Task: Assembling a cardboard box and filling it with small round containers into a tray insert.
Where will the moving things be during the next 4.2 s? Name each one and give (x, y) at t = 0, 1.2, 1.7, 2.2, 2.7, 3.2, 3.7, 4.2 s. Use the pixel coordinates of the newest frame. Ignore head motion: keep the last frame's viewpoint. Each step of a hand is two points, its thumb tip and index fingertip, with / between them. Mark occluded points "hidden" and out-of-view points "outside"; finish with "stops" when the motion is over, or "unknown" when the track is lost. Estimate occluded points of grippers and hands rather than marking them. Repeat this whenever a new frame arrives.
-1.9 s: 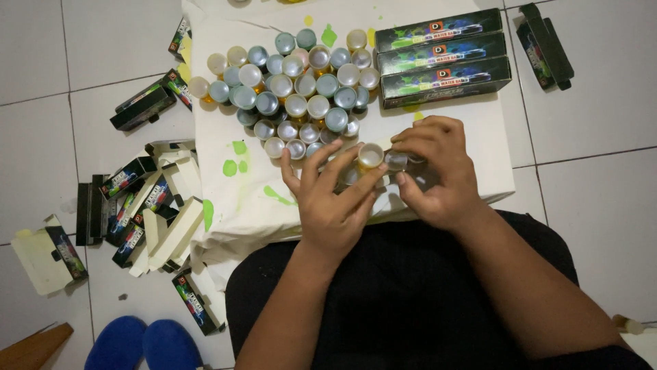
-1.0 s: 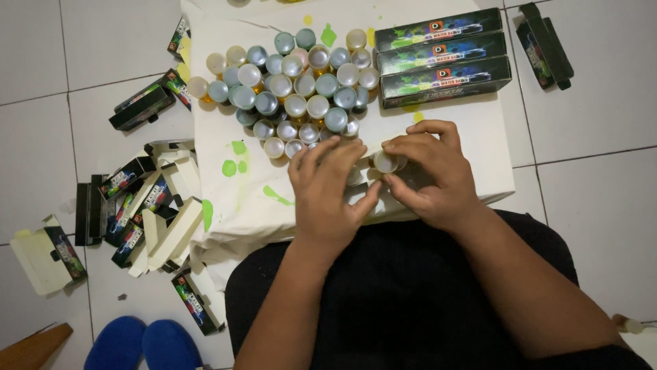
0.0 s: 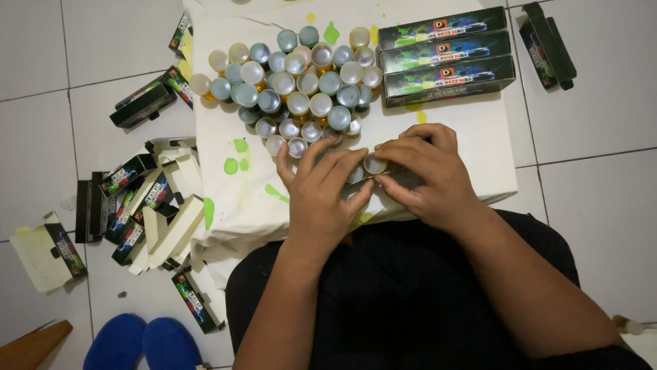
left hand: (377, 177)/(368, 149) (378, 177)/(364, 156) (378, 176)/(363, 167) (379, 176)/(367, 162) (379, 175)/(366, 164) (378, 176)/(365, 166) (377, 176)/(367, 163) (380, 179)/(369, 161)
right hand: (375, 176)/(374, 155) (375, 175)/(377, 155) (376, 173)/(378, 166) (398, 157)/(388, 155) (396, 158)/(383, 153) (396, 158)/(384, 155) (398, 167)/(386, 148) (410, 172)/(402, 145)

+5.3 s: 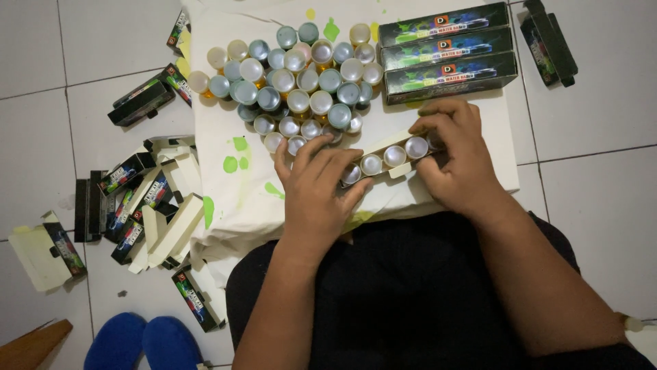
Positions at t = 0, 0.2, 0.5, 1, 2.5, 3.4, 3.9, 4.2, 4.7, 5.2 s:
small round white-capped paint pot: (372, 164) (371, 164) (371, 164) (371, 165) (361, 169) (356, 164) (356, 164) (356, 164) (361, 169) (360, 168)
left hand: (375, 180)/(362, 153) (375, 179)/(363, 153) (373, 178)/(365, 154) (373, 177)/(365, 152) (375, 176)/(372, 149) (375, 174)/(380, 159) (375, 174)/(381, 165) (376, 174)/(382, 164) (375, 172)/(376, 148) (374, 171)/(373, 147)
right hand: (424, 158)/(413, 134) (413, 166)/(404, 139) (410, 166)/(403, 142) (412, 165)/(402, 140) (420, 165)/(401, 140) (404, 172)/(395, 143) (398, 170)/(393, 146) (398, 170)/(392, 146) (402, 170)/(395, 139) (405, 167)/(395, 142)

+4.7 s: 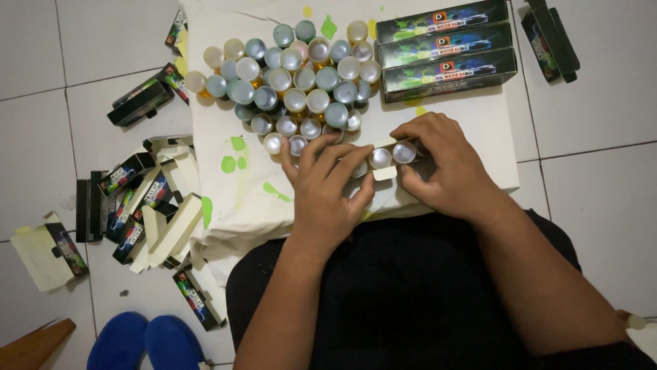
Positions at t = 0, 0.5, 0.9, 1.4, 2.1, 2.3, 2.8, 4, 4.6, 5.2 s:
small round white-capped paint pot: (359, 168) (359, 167) (357, 165) (357, 165) (357, 165) (357, 165) (357, 165) (371, 176) (370, 171) (350, 164)
small white-capped yellow paint pot: (273, 143) (273, 143) (273, 143) (273, 143) (299, 147) (281, 143) (291, 133) stops
left hand: (373, 171)/(374, 147) (373, 170)/(371, 146) (347, 165)/(348, 147) (282, 160)/(261, 135) (311, 157)/(291, 131) (297, 151)/(276, 129) (304, 143)/(277, 121) (327, 176)/(333, 185) (335, 170)/(334, 165) (311, 155)/(324, 148)
right hand: (400, 169)/(393, 138) (404, 166)/(393, 140) (405, 165)/(396, 141) (405, 164)/(395, 140) (414, 165)/(398, 139) (415, 163)/(401, 135) (413, 162)/(404, 134) (446, 125)/(447, 107) (441, 124)/(460, 105) (423, 140)/(439, 115)

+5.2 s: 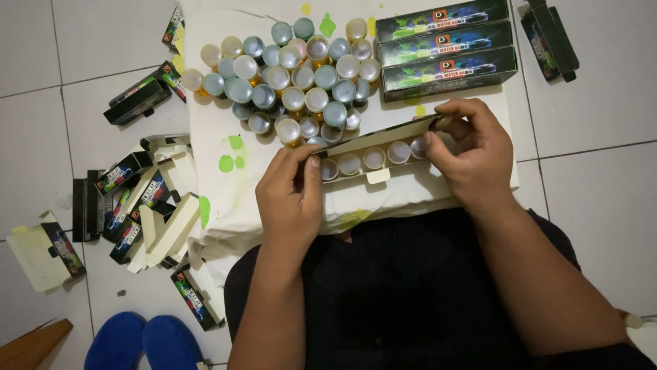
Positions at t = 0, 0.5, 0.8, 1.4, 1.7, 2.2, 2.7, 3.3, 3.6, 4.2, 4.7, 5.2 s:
left hand: (311, 155)/(324, 148) (324, 157)/(325, 148) (317, 161)/(326, 151) (315, 168)/(329, 154) (315, 168)/(325, 153) (317, 169)/(323, 153) (317, 168)/(322, 154) (320, 171)/(319, 157) (323, 175)/(322, 156) (320, 177)/(324, 156) (321, 183)/(330, 162) (345, 173)/(340, 158)
right hand: (422, 140)/(438, 115) (434, 132)/(441, 116) (434, 139)/(433, 125) (440, 144)/(429, 127) (444, 147)/(428, 128) (441, 146)/(428, 129) (441, 145)/(428, 128) (440, 144)/(427, 128) (443, 144)/(429, 127) (443, 150)/(428, 133) (440, 142)/(428, 133) (431, 146)/(421, 135)

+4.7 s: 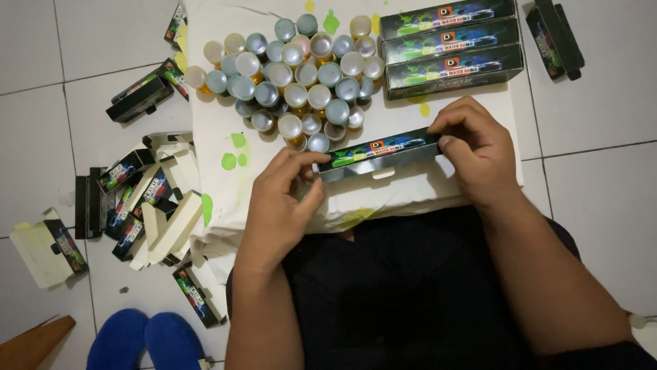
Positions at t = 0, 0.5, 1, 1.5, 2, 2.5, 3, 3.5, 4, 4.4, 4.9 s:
left hand: (322, 182)/(331, 161) (345, 172)/(340, 157) (346, 171)/(343, 156) (345, 165)/(345, 157) (354, 162)/(351, 156) (353, 165)/(349, 160) (359, 162)/(357, 162) (363, 163)/(358, 156) (369, 164)/(360, 159) (371, 166)/(368, 161) (375, 169)/(371, 166)
right hand: (442, 141)/(429, 132) (432, 145)/(423, 134) (423, 151)/(416, 137) (421, 151)/(412, 139) (420, 146)/(413, 143) (420, 149)/(412, 146) (396, 165)/(397, 159) (389, 162)/(396, 160) (385, 160)/(399, 165) (384, 160)/(399, 158) (385, 159)/(394, 156)

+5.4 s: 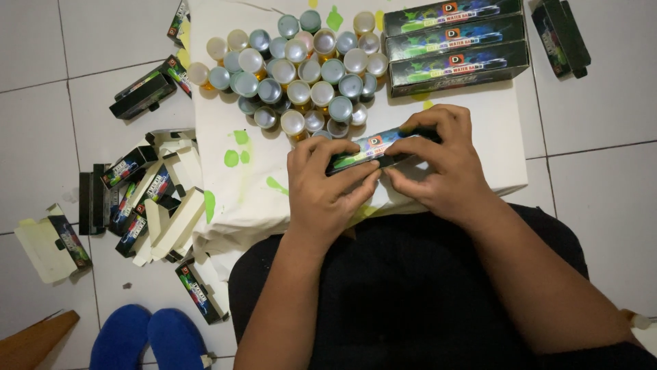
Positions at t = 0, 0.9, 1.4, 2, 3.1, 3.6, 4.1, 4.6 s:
right hand: (386, 164)/(392, 151) (384, 164)/(388, 152) (385, 163)/(390, 153) (385, 165)/(391, 150) (388, 166)/(392, 142) stops

